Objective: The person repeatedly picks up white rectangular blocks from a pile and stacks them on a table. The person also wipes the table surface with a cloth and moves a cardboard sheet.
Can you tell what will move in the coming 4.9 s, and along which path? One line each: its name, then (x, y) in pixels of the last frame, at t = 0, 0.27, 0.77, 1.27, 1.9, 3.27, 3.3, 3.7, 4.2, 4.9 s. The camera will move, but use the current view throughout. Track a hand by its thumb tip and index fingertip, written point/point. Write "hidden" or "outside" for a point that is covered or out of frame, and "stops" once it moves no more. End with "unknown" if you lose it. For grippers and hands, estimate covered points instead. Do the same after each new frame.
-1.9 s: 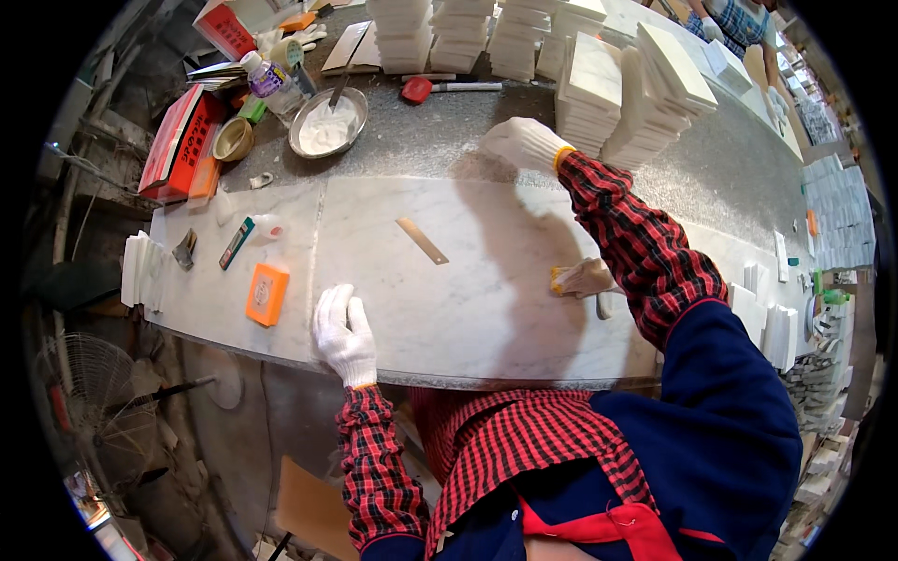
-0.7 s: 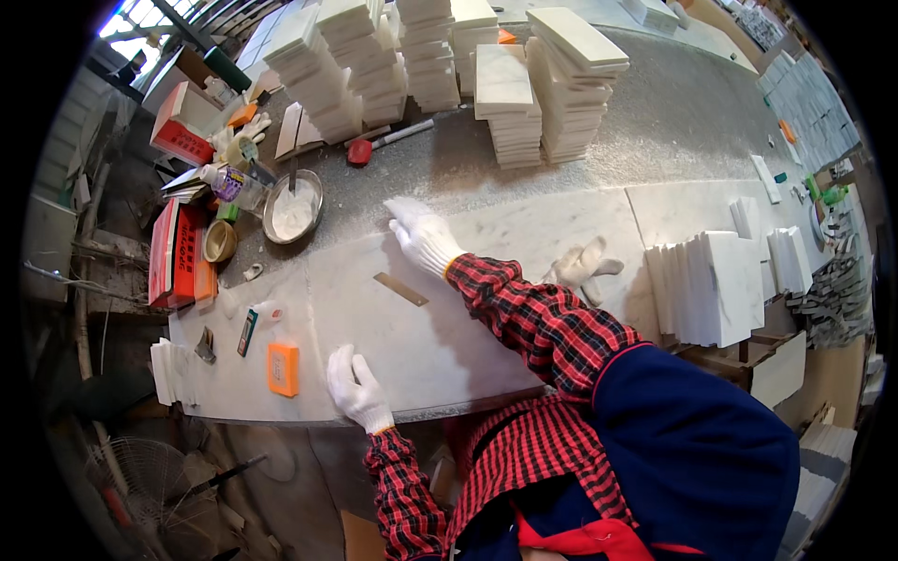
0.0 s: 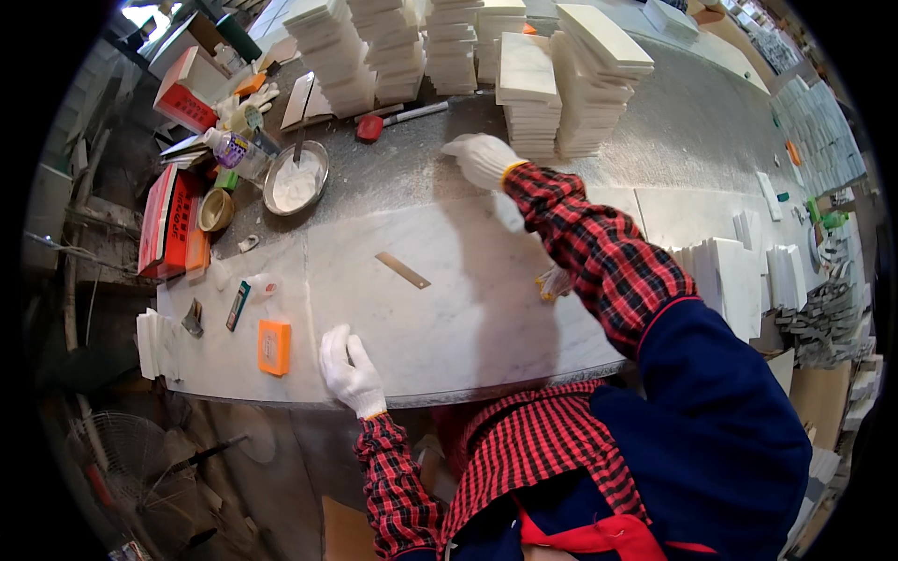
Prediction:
left hand: (351, 338)/(344, 330) (350, 339)/(345, 331) (351, 339)/(345, 331) (352, 339)/(345, 331) (351, 339)/(344, 331) (356, 329)/(350, 321) (355, 328)/(349, 320) (367, 441)/(359, 431) (497, 470)/(497, 463) (491, 471)/(490, 461)
right hand: (460, 159)/(444, 152) (490, 177)/(466, 175) (487, 183)/(461, 192) (492, 187)/(484, 155) (484, 184)/(474, 180) (495, 171)/(482, 173) (487, 188)/(475, 192) (480, 404)/(469, 405) (549, 276)/(547, 268) (499, 370)/(506, 361)

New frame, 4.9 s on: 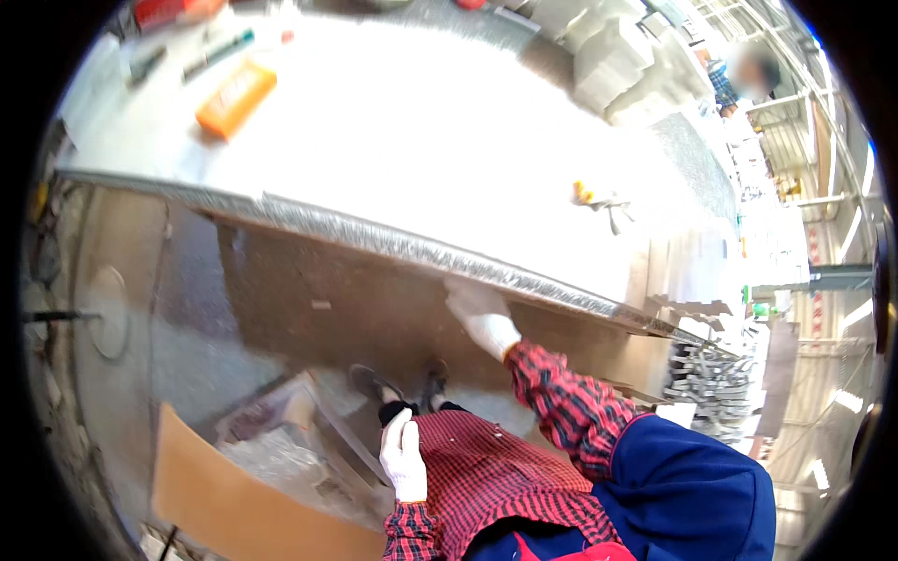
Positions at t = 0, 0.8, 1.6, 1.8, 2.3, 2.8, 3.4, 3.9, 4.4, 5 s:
left hand: (409, 425)/(407, 413) (335, 136)/(330, 123) (326, 141)/(324, 129) (323, 146)/(321, 134) (326, 146)/(322, 132) (325, 144)/(323, 130) (333, 140)/(330, 127) (279, 278)/(270, 258) (405, 431)/(402, 422) (369, 410)/(364, 396)
right hand: (450, 298)/(455, 296) (554, 96)/(555, 103) (538, 82)/(534, 84) (542, 87)/(538, 85) (535, 91)/(534, 89) (539, 99)/(538, 96) (569, 84)/(563, 81) (470, 278)/(463, 279) (529, 215)/(527, 216) (436, 316)/(437, 307)

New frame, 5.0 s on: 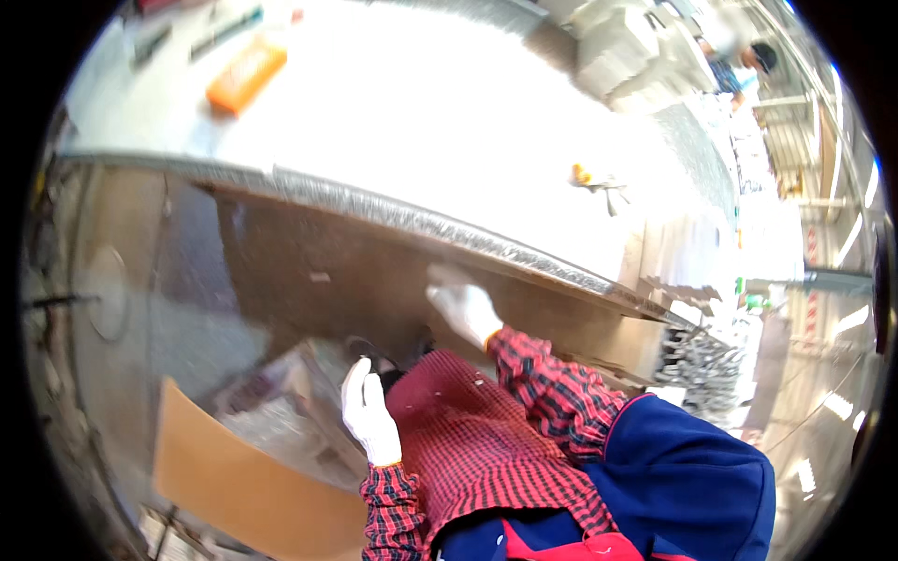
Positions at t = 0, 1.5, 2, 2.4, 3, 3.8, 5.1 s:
left hand: (379, 373)/(374, 361) (342, 130)/(341, 115) (338, 132)/(339, 116) (336, 134)/(337, 117) (352, 118)/(352, 103) (381, 395)/(378, 386) (337, 128)/(338, 115)
right hand: (443, 286)/(443, 278) (557, 83)/(555, 72) (548, 81)/(548, 74) (551, 89)/(549, 85) (575, 71)/(571, 64) (511, 207)/(513, 206) (561, 95)/(563, 78)

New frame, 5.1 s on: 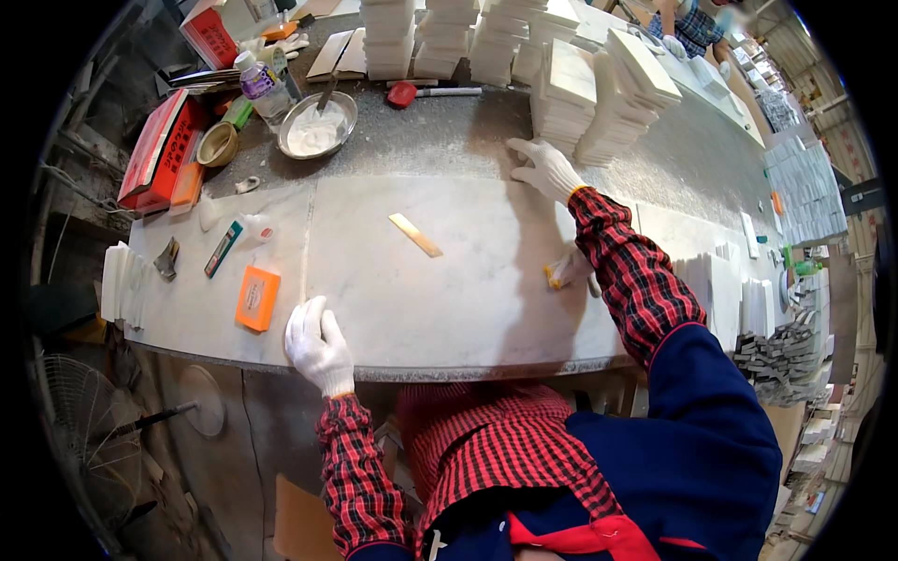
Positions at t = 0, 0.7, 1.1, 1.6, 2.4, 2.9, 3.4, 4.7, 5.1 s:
left hand: (325, 314)/(321, 303) (318, 319)/(314, 306) (322, 315)/(317, 304) (325, 347)/(316, 334) (466, 465)/(463, 458) (358, 435)/(352, 424) (342, 307)/(335, 297) (338, 306)/(333, 298) (336, 369)/(328, 356)
right hand: (514, 170)/(512, 147) (505, 161)/(504, 161) (506, 159)/(502, 154) (434, 355)/(426, 358) (522, 277)/(529, 267) (423, 358)/(413, 346) (491, 167)/(506, 147) (519, 139)/(512, 135) (469, 349)/(460, 352)

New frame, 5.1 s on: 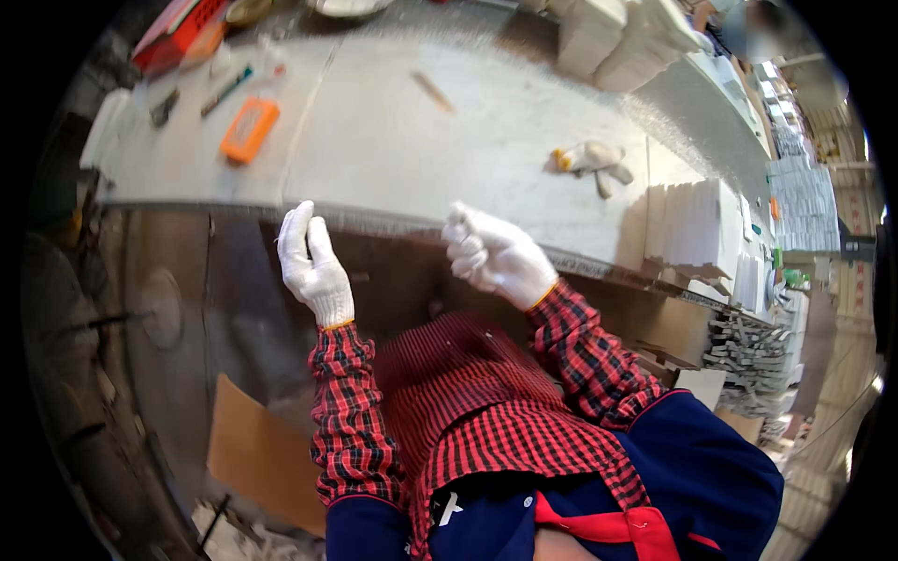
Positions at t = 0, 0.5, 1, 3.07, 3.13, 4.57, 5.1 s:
left hand: (313, 221)/(308, 206) (404, 386)/(402, 378) (396, 361)/(391, 350) (318, 177)/(315, 159) (319, 174)/(317, 157) (394, 359)/(388, 349) (300, 240)/(296, 226)
right hand: (471, 209)/(460, 211) (526, 184)/(521, 183) (441, 271)/(440, 259) (525, 83)/(521, 82) (522, 81)/(521, 81) (526, 215)/(530, 215) (384, 263)/(371, 249)

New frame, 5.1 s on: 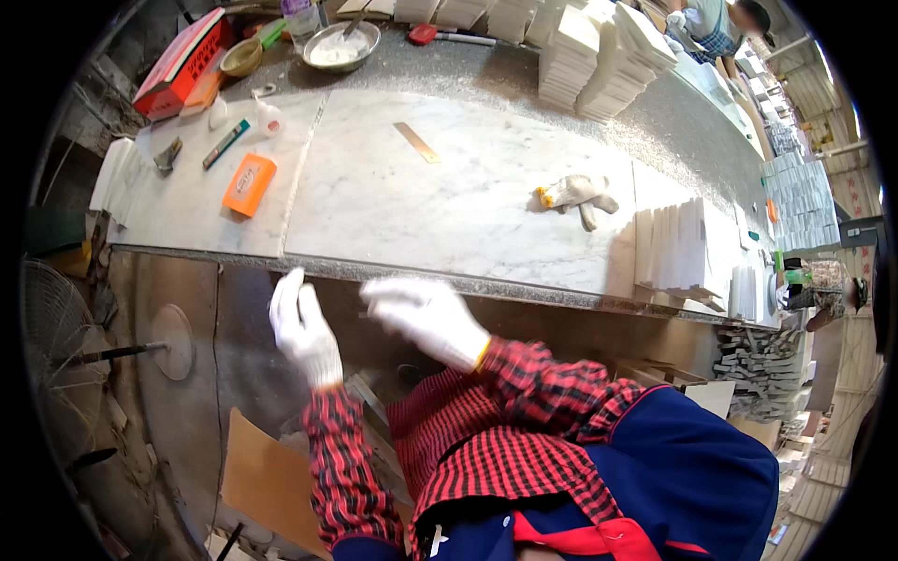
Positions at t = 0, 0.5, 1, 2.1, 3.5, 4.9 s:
dirty white glove rag with yellow cuff: (577, 195) (577, 195) (577, 195) (577, 195) (557, 190) (280, 228)
small orange plastic box: (248, 184) (248, 184) (248, 184) (248, 184) (249, 186) (211, 183)
left hand: (302, 290)/(298, 277) (335, 209)/(331, 196) (332, 214)/(328, 200) (320, 253)/(311, 236) (259, 217)/(243, 186) (278, 280)/(301, 270)
right hand: (380, 312)/(368, 298) (512, 115)/(512, 105) (508, 112)/(506, 116) (448, 333)/(445, 312) (564, 183)/(566, 170) (300, 215)/(298, 196)

